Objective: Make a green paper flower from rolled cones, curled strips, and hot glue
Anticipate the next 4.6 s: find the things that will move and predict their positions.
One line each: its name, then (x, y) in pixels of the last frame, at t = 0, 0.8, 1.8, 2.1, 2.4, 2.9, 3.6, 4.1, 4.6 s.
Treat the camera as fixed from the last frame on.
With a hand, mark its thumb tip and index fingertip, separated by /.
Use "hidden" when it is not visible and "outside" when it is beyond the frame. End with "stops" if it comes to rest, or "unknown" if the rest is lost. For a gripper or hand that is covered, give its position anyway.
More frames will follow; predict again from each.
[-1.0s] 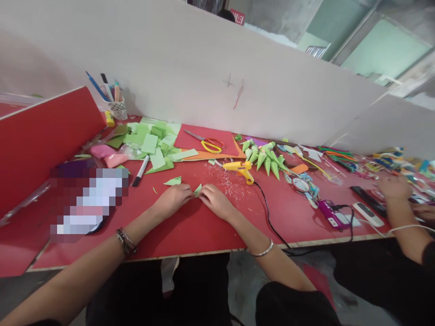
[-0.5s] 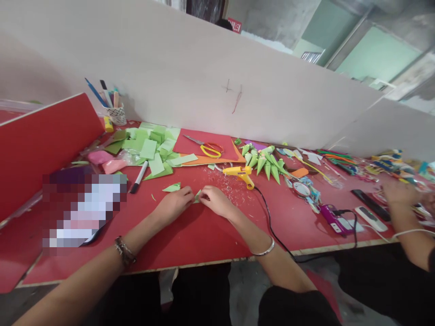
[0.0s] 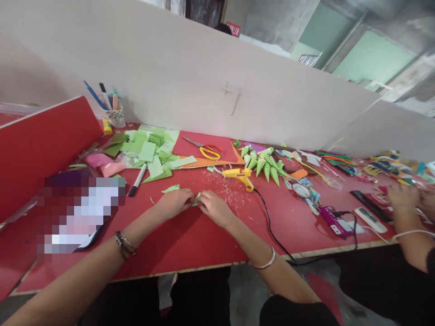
green fringed paper piece: (196, 198) (195, 202) (200, 192) (198, 181) (199, 181) (200, 190) (196, 211) (187, 208) (192, 204)
thin wooden stick: hidden hidden (188, 196) (191, 188) (190, 187) (190, 193) (188, 211) (179, 213) (186, 206)
left hand: (190, 202)/(191, 204) (190, 204)/(190, 206) (198, 197)/(193, 205) (200, 189)/(193, 192) (194, 188)/(189, 193) (192, 193)/(185, 203) (190, 211)/(186, 222) (190, 204)/(191, 208) (186, 208)/(178, 213)
right hand: (200, 205)/(198, 205) (198, 206)/(198, 206) (202, 200)/(199, 199) (202, 190)/(198, 190) (203, 185)/(202, 178) (200, 195)/(197, 197) (195, 217)/(199, 214) (198, 207)/(195, 203) unknown

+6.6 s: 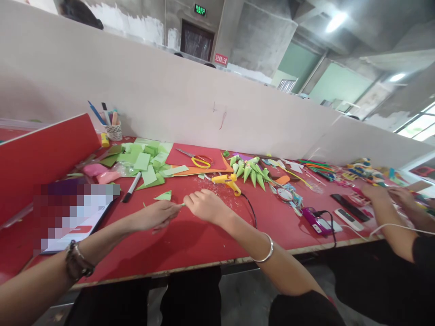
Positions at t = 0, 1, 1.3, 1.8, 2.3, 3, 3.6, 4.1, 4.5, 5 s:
green fringed paper piece: (181, 206) (184, 215) (186, 211) (175, 224) (186, 205) (180, 190) (187, 189) (189, 191) (181, 187) (185, 188)
thin wooden stick: hidden (177, 218) (177, 218) (154, 241) (172, 209) (167, 176) stops
left hand: (183, 207)/(170, 219) (181, 218)/(170, 231) (184, 211)/(172, 225) (170, 226)/(173, 246) (106, 198)/(107, 190) (170, 170)/(177, 177) (170, 186)/(167, 170) (189, 195)/(189, 190) (182, 188)/(187, 185) (185, 190)/(188, 180)
right hand: (191, 202)/(189, 203) (193, 211)/(193, 213) (192, 205)/(192, 207) (182, 211)/(185, 212) (189, 206)/(194, 210) (180, 194)/(179, 204) (183, 192)/(179, 196) (185, 196)/(184, 194) (184, 194)/(181, 191) (188, 192)/(186, 188)

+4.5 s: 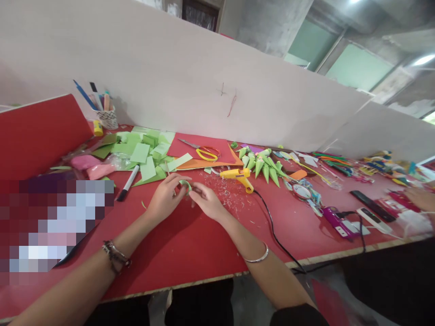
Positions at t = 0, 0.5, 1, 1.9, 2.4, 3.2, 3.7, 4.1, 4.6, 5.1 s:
green fringed paper piece: (185, 184) (189, 185) (188, 186) (195, 185) (197, 186) (195, 183) (191, 186) (191, 184) (192, 186) (193, 191)
left hand: (186, 185)/(191, 182) (189, 188)/(193, 175) (190, 185)/(189, 177) (189, 188)/(186, 185) (189, 190)/(188, 187) (189, 189)/(190, 191) (187, 190)/(189, 189) (187, 188)/(187, 188) (186, 187)/(185, 190) (173, 181)/(167, 181)
right hand: (189, 193)/(185, 188) (193, 190)/(190, 184) (194, 190)/(191, 186) (199, 185)/(197, 183) (201, 186)/(196, 186) (202, 180)/(195, 181) (193, 189)/(195, 184) (195, 187)/(195, 184) (201, 188)/(200, 189) (201, 190)/(204, 198)

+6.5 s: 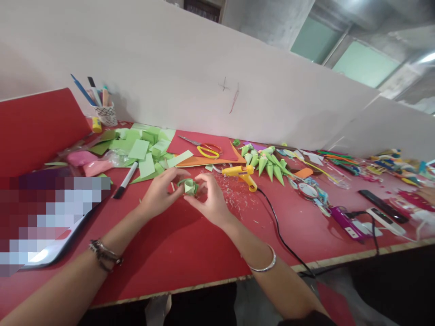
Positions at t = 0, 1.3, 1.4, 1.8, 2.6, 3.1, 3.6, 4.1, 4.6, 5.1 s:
green fringed paper piece: (190, 187) (196, 184) (196, 182) (195, 180) (179, 177) (183, 195) (183, 201) (181, 204) (196, 185) (206, 176)
left hand: (182, 184)/(189, 178) (191, 185)/(191, 179) (191, 186)/(191, 178) (186, 182)/(188, 175) (173, 172)/(172, 160) (186, 183)/(185, 167) (186, 187)/(190, 176) (186, 189)/(191, 180) (186, 184)/(190, 172) (197, 195)/(200, 180)
right hand: (186, 198)/(194, 182) (197, 185)/(200, 175) (193, 189)/(199, 179) (200, 184)/(199, 181) (209, 178)/(207, 182) (196, 195)/(191, 179) (197, 190)/(191, 185) (191, 199)/(187, 200) (199, 184)/(199, 187) (208, 177)/(207, 180)

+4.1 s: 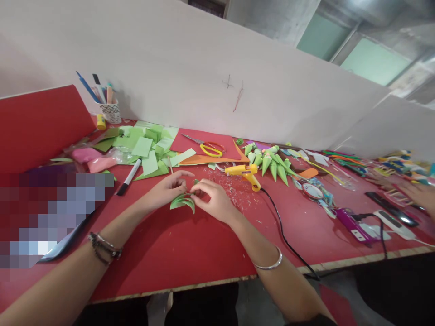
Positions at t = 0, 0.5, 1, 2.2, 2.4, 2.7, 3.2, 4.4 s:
green fringed paper piece: (195, 190) (195, 190) (199, 188) (183, 210) (185, 210) (181, 214) (184, 212) (180, 206)
green fringed paper piece: (184, 202) (199, 183) (210, 175) (192, 188) (189, 176) (201, 190) stops
left hand: (189, 187)/(194, 178) (189, 182)/(193, 170) (199, 193)/(203, 178) (188, 204)/(189, 202) (190, 205)/(191, 203) (186, 204)/(187, 203) (181, 210)/(185, 204) (177, 187)/(174, 174)
right hand: (194, 197)/(190, 198) (202, 183)/(202, 185) (211, 176)/(210, 179) (200, 185)/(201, 188) (197, 174)/(196, 177) (200, 176)/(193, 175) (256, 187)/(256, 183) (247, 179)/(247, 174)

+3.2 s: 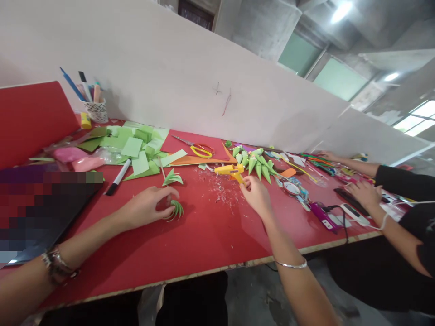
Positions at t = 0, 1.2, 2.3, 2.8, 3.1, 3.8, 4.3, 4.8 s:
yellow hot glue gun: (232, 170) (233, 167) (239, 164) (238, 165) (234, 166) stops
green fringed paper piece: (176, 209) (171, 204) (171, 204) (179, 200) (176, 201) (171, 199) (174, 199) (177, 201)
left hand: (173, 207)/(176, 202) (168, 186)/(164, 174) (188, 181)/(186, 175) (179, 197)/(182, 199) (176, 199)/(177, 201) (172, 195)/(174, 195) (170, 196)/(171, 197) (173, 203)/(173, 205)
right hand: (242, 185)/(242, 182) (234, 178)/(235, 173) (238, 174)/(238, 172) (237, 175)/(238, 174) (232, 177)/(232, 177) stops

